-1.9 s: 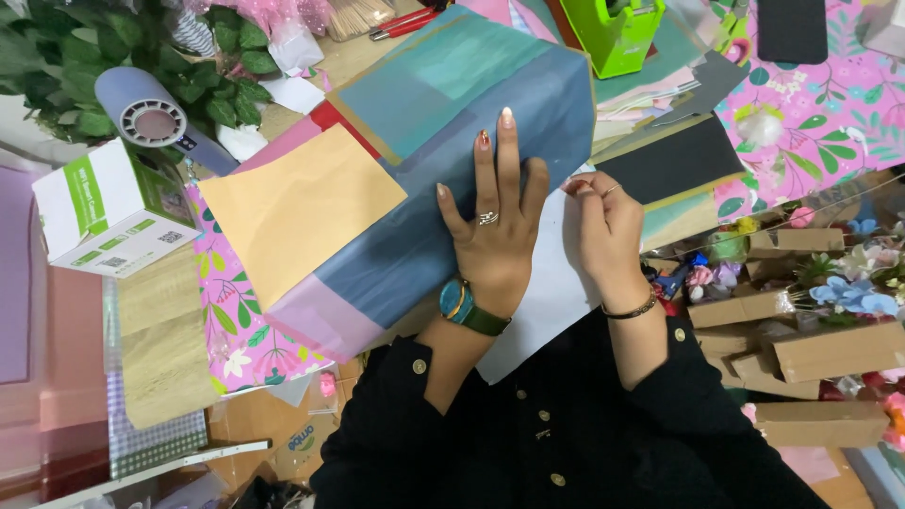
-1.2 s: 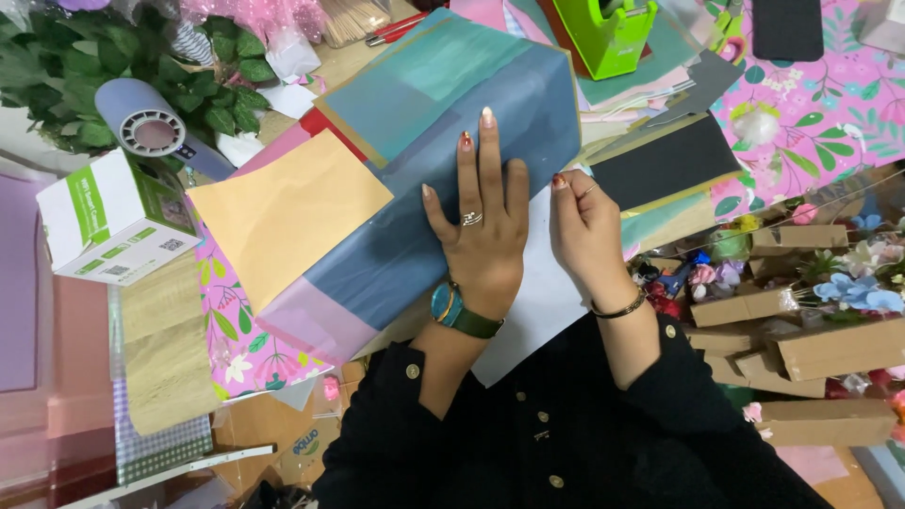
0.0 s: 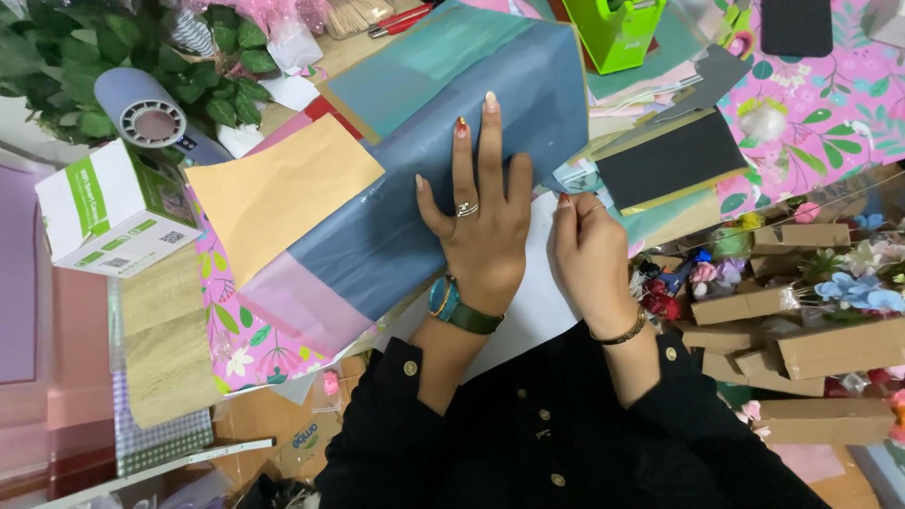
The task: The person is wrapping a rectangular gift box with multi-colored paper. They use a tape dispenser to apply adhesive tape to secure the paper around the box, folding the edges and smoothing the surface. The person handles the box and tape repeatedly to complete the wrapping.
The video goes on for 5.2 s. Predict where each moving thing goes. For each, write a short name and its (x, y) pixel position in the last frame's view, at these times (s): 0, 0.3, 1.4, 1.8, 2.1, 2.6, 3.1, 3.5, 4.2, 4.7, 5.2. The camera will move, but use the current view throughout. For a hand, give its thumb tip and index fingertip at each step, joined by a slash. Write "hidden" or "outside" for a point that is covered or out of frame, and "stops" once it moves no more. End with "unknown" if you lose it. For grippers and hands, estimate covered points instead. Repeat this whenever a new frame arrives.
white paper sheet: (534, 290) (536, 294) (593, 299) (613, 313) (635, 280) (654, 256) (722, 197) (709, 194) (695, 200) (679, 191) (647, 162)
clear tape piece: hidden hidden hidden hidden (655, 218) (678, 204) (801, 149) hidden hidden hidden hidden
left hand: (511, 143)/(516, 179) (510, 153)/(513, 183) (621, 211)/(596, 217) (677, 239)/(637, 225) (657, 230)/(648, 233) (652, 199)/(648, 209) (727, 134)/(715, 145) (702, 125)/(694, 137) (698, 125)/(682, 140) (615, 112)/(650, 89) (625, 201)/(599, 161)
right hand: (569, 203)/(563, 224) (609, 197)/(599, 215) (644, 191)/(632, 195) (654, 207)/(647, 205) (679, 209)/(664, 209) (716, 195)/(696, 189) (830, 131)/(825, 123) (776, 130)/(772, 122) (760, 124)/(797, 95) (719, 192)/(716, 200) (690, 199)/(693, 221)

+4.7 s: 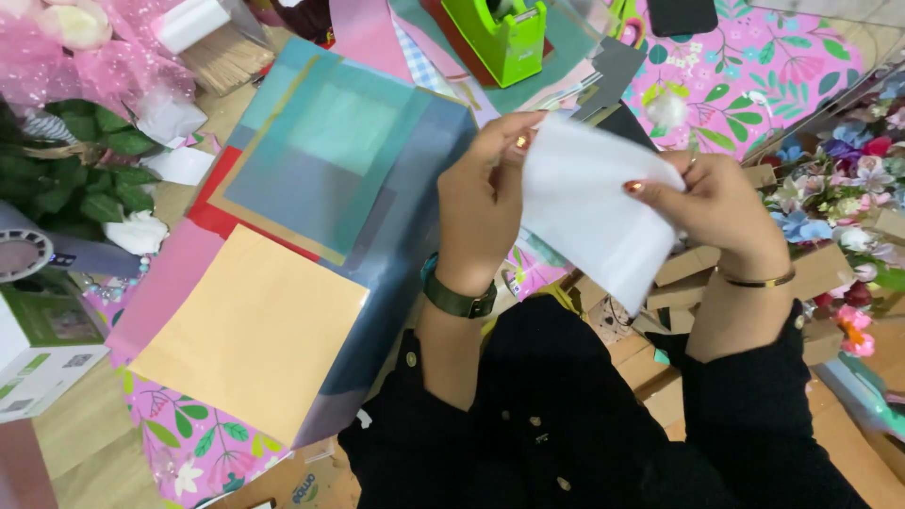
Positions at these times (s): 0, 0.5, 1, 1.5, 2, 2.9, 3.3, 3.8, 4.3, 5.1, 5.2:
white paper sheet: (594, 205) (556, 183) (558, 245) (536, 261) (567, 306) (567, 321) (553, 322) (563, 334) (546, 291) (424, 351) (422, 351)
clear tape piece: hidden hidden hidden hidden hidden hidden hidden hidden (543, 239) (581, 216) (585, 217)
left hand: (507, 147)/(536, 120) (540, 234)/(509, 191) (532, 271)/(523, 230) (516, 272)/(500, 229) (546, 299)/(539, 253) (541, 263)/(517, 301) (543, 268)/(499, 302) (571, 288)/(524, 316) (535, 251)/(525, 264) (571, 259)/(571, 244) (574, 272)/(576, 255)
right hand: (636, 192)/(636, 198) (608, 208)/(616, 228) (601, 208)/(595, 184) (581, 222)/(582, 188) (601, 256)/(601, 232) (574, 254)/(565, 250) (583, 243)/(567, 247) (558, 268)/(551, 270) (550, 231)/(543, 237) (591, 198)/(588, 207) (598, 201)/(594, 209)

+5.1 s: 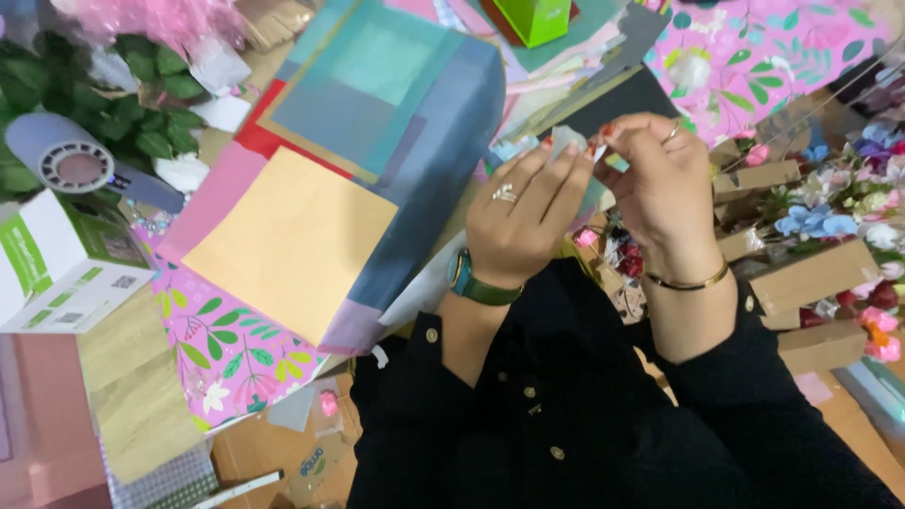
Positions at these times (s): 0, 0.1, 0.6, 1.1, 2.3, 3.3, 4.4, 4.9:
white paper sheet: (445, 269) (444, 267) (455, 262) (631, 224) (659, 155) (643, 164) (587, 217) (576, 258)
clear tape piece: (600, 151) (604, 152) (629, 136) (714, 105) hidden hidden hidden hidden
left hand: (589, 163)/(590, 155) (592, 169)/(594, 161) (594, 159)/(601, 157) (650, 136)/(648, 140) (659, 60)/(653, 63) (644, 70)/(641, 83) (586, 142)/(568, 131) (568, 140)/(551, 126)
right hand: (610, 133)/(607, 142) (617, 135)/(613, 144) (639, 111)/(633, 117) (722, 106)/(724, 92) (706, 71)/(739, 33) (683, 90)/(694, 39) (617, 134)/(649, 114) (633, 127)/(656, 95)

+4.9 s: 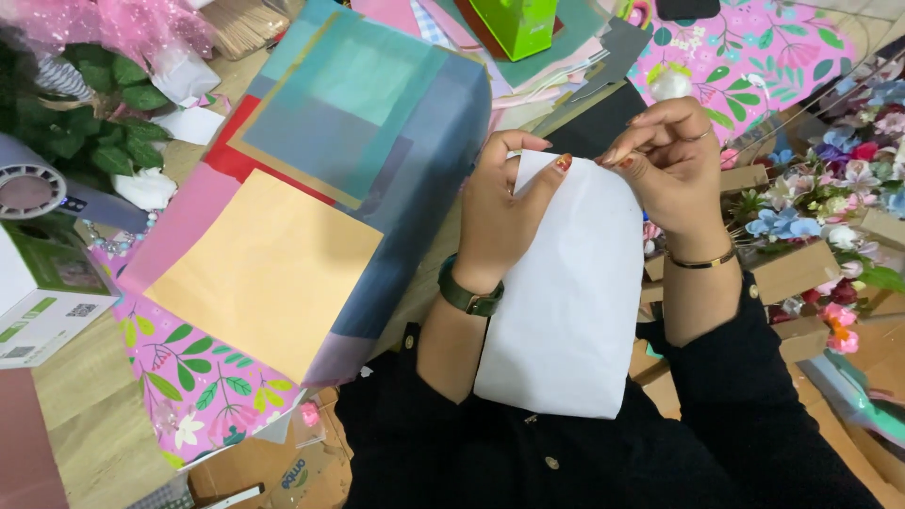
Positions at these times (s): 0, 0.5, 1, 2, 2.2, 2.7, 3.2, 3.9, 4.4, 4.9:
white paper sheet: (563, 283) (571, 300) (581, 286) (578, 293) (577, 296) (569, 290) (594, 274) (613, 259) (613, 250) (639, 213)
clear tape piece: hidden hidden hidden hidden hidden hidden hidden (665, 152) (685, 148) (704, 114)
left hand: (554, 167)/(536, 150) (582, 181)/(558, 150) (578, 171)/(550, 131) (566, 176)/(549, 139) (562, 174)/(546, 141) (582, 166)/(564, 136) (610, 155)/(594, 124) (649, 156)/(632, 125) (649, 137)/(629, 116) (643, 117)/(625, 97)
right hand: (617, 150)/(640, 119) (598, 182)/(594, 165) (604, 178)/(602, 152) (592, 182)/(595, 169) (585, 173)/(591, 168) (612, 162)/(617, 166) (652, 143)/(654, 133) (664, 144)/(671, 153) (697, 141)/(696, 155) (726, 97)/(726, 103)

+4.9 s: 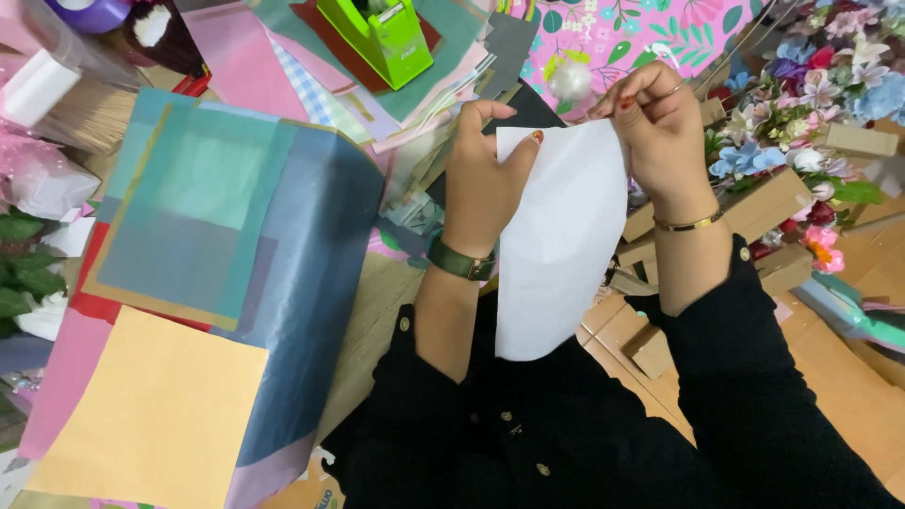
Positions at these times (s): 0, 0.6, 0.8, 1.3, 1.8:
white paper sheet: (556, 238) (532, 200) (532, 193) (531, 198) (525, 191)
clear tape piece: (601, 116) (602, 92) (587, 95) hidden hidden
left hand: (533, 138)/(510, 120) (509, 138)/(486, 125) stops
right hand: (618, 95)/(622, 100) (614, 75)/(616, 72) (595, 87)/(604, 69) (580, 87)/(578, 79) (574, 81)/(585, 58)

